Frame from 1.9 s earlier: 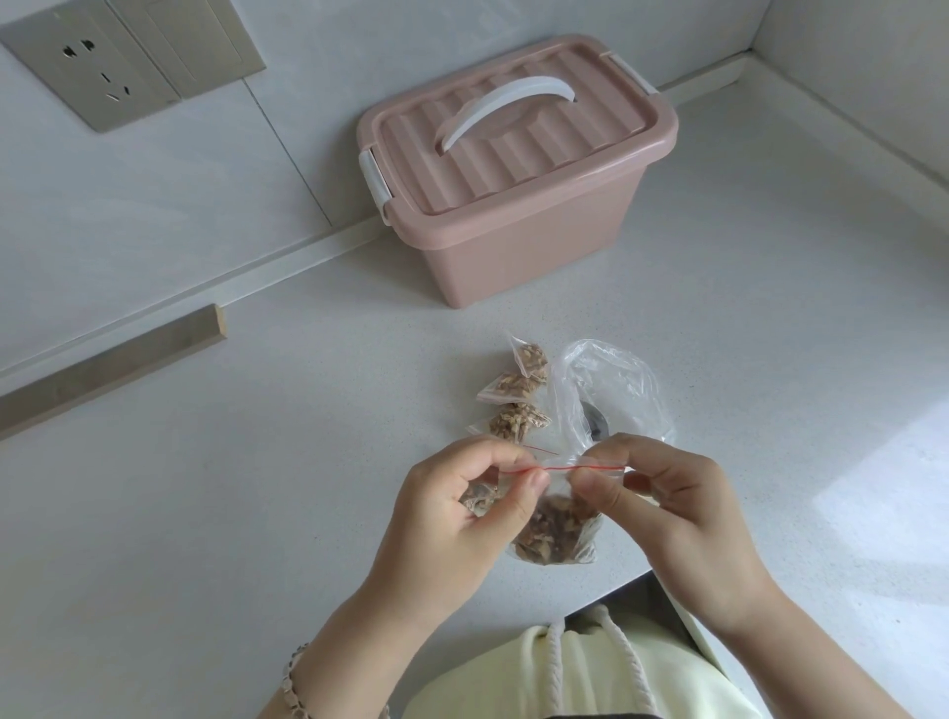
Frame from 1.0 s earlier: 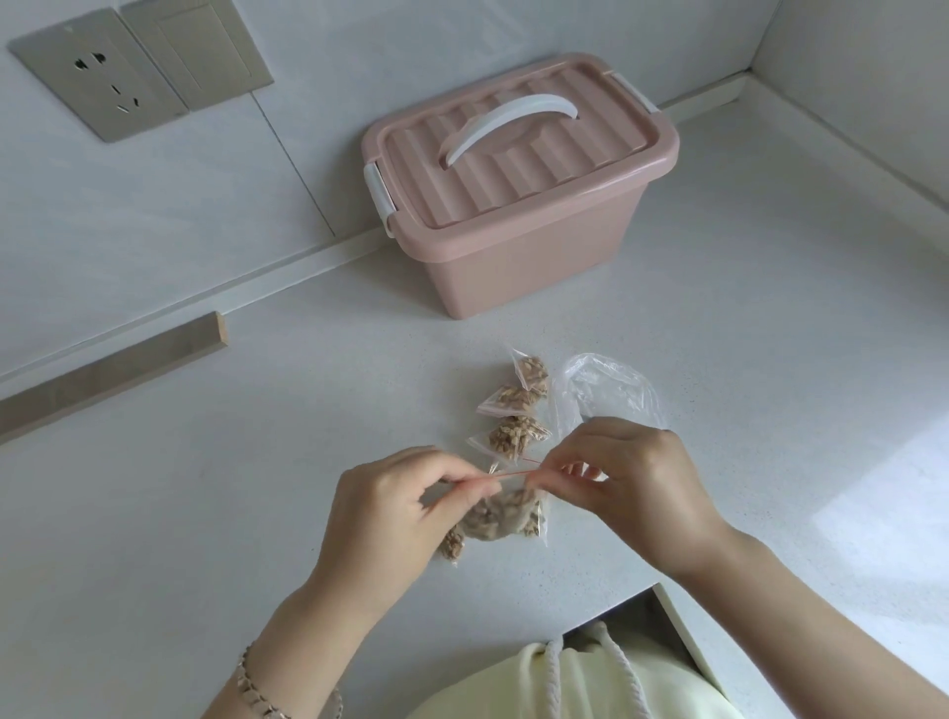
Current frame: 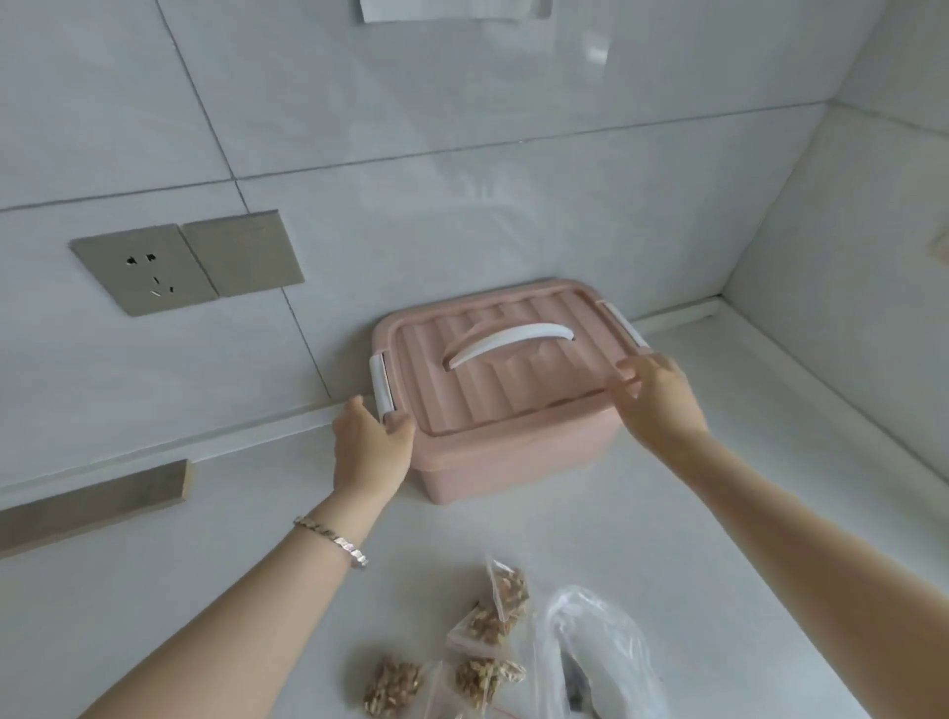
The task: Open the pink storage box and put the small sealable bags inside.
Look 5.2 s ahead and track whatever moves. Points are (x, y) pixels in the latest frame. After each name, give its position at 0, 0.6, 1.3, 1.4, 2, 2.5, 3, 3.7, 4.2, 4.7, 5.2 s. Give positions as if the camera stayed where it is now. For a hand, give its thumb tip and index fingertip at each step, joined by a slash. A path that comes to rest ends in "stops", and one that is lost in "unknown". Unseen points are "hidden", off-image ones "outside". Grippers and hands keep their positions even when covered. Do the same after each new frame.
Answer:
pink storage box: (512, 445) (520, 490) (516, 539) (516, 545) (510, 548) (523, 469) stops
pink lid with white handle: (509, 366) (512, 405) (518, 451) (519, 453) (518, 450) (674, 331) (814, 556) (787, 584) stops
small zip bag of nuts: hidden hidden outside outside outside outside outside outside outside (502, 612) (515, 458)
small zip bag of nuts: (394, 686) (394, 686) (394, 686) (394, 686) (394, 686) (394, 686) (394, 686) (394, 686) (411, 679) (390, 618) (450, 435)
left hand: (401, 410)/(358, 394) (376, 422)/(373, 408) (348, 446)/(361, 456) (347, 446)/(360, 470) (388, 503)/(353, 474) (384, 507)/(357, 458) (374, 511)/(357, 457) (351, 553)/(334, 521) (408, 697)/(420, 636) (430, 629)/(423, 625) (455, 423)/(449, 431)
right hand: (613, 380)/(616, 365) (647, 395)/(658, 396) (604, 497)/(595, 473) (562, 553)/(555, 498) (539, 534)/(530, 494) (701, 489)/(707, 439) (756, 575)/(763, 573) (540, 667)/(520, 643) outside/(476, 684) (518, 615)/(496, 586) (518, 440)/(530, 446)

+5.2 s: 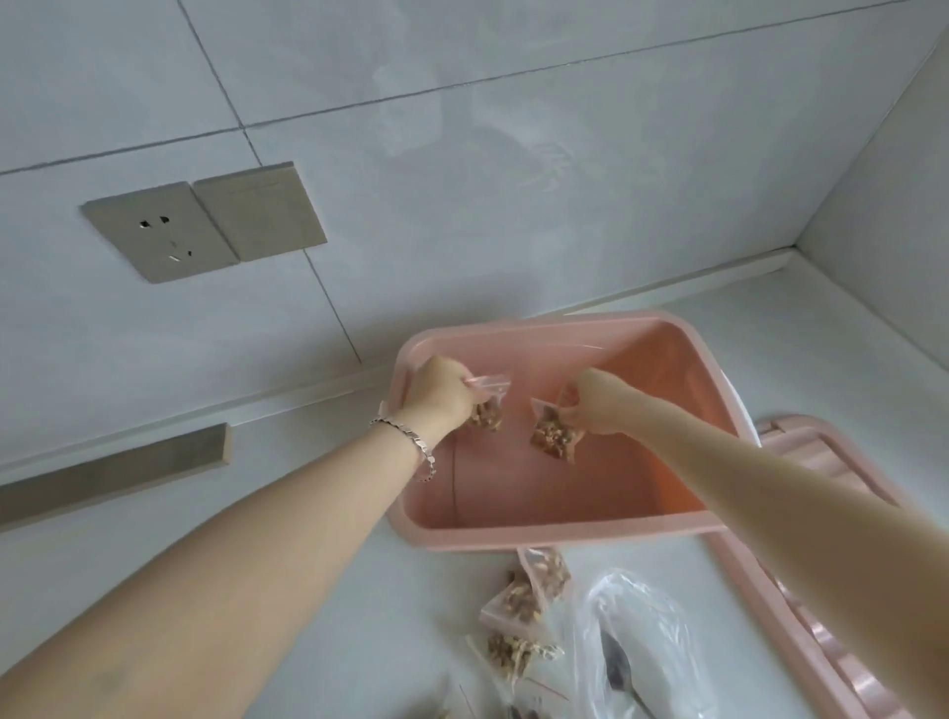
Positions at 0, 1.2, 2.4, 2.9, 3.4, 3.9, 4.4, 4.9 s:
small zip bag of nuts: (555, 431) (534, 402) stops
small zip bag of nuts: (531, 709) (531, 709) outside (577, 425) (535, 441) stops
small zip bag of nuts: (515, 652) (515, 652) outside (476, 450) (484, 439) stops
small zip bag of nuts: (516, 603) (516, 603) (516, 603) (516, 603) (516, 603) (516, 603) (516, 603) (504, 619)
small zip bag of nuts: (547, 571) (547, 571) (547, 571) (547, 571) (547, 571) (547, 571) (564, 602) (588, 649)
left hand: (489, 394)/(483, 403) (450, 680)/(452, 648) (351, 683)/(353, 714) (459, 407)/(475, 418) (464, 415)/(480, 414) (438, 603)/(452, 597) (440, 659)/(471, 609) (461, 639)/(477, 612)
right hand: (558, 413)/(571, 419) (516, 692)/(497, 680) outside/(510, 680) (584, 407)/(585, 401) (540, 417)/(533, 410) (511, 597)/(501, 590) (540, 591)/(539, 579) (611, 618)/(625, 638)

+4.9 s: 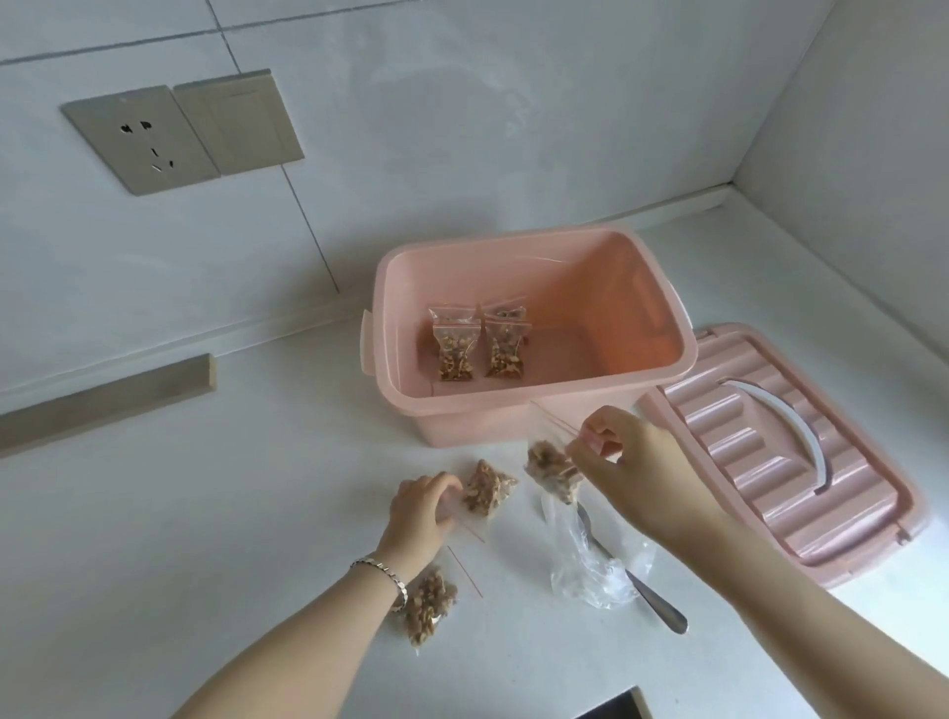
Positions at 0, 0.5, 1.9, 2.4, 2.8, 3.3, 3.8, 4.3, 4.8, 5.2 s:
pink lid with white handle: (778, 448) (778, 448) (778, 448) (778, 448) (778, 448) (778, 448) (770, 444) (796, 420) (566, 300) (531, 308)
small zip bag of nuts: (430, 600) (430, 600) (430, 600) (457, 526) (508, 331) (481, 371) (481, 371) (481, 371) hidden hidden
small zip bag of nuts: (483, 491) (478, 494) (435, 373) (435, 373) (435, 373) (435, 373) (435, 373) (435, 373) hidden hidden
small zip bag of nuts: (553, 464) (577, 367) (505, 365) (505, 365) (505, 365) (505, 365) (505, 365) (505, 365) hidden hidden
left hand: (447, 513)/(460, 492) (476, 433)/(480, 445) (408, 372)/(374, 335) (405, 368)/(372, 335) (398, 374)/(370, 335) (394, 376)/(370, 334) (389, 374)/(371, 338) (390, 372)/(371, 336) (389, 366)/(377, 336) (390, 329)/(349, 298)
right hand: (571, 441)/(582, 450) (597, 337)/(603, 337) (438, 545)/(451, 527) (450, 521)/(462, 540) (508, 296)/(516, 301) (514, 323)/(502, 322) (713, 495)/(739, 491) (770, 430)/(761, 452) (629, 397)/(629, 376) (606, 346)/(600, 328)

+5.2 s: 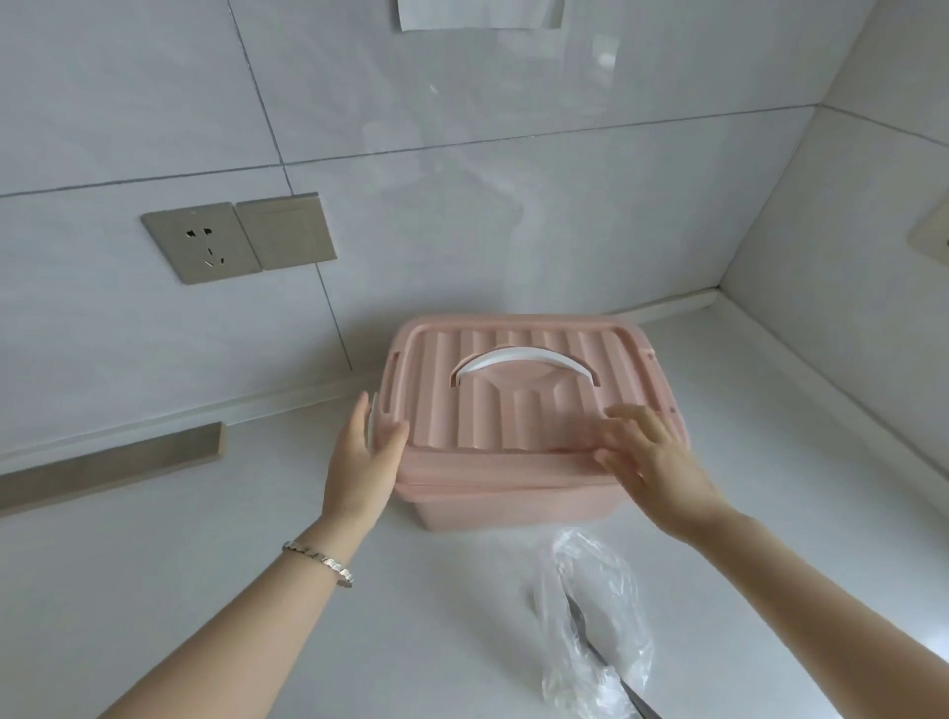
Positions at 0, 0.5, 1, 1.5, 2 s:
pink storage box: (526, 489) (526, 489) (525, 483) (530, 483) (513, 415)
pink lid with white handle: (531, 397) (523, 404) (525, 401) (526, 399) (506, 347)
left hand: (399, 416)/(363, 385) (407, 447)/(380, 405) (399, 442)/(359, 415) (399, 442)/(371, 421) (415, 394)/(390, 388)
right hand: (597, 444)/(593, 425) (655, 407)/(654, 386) (661, 411)/(679, 394) (616, 468)/(641, 456) (590, 387)/(611, 379)

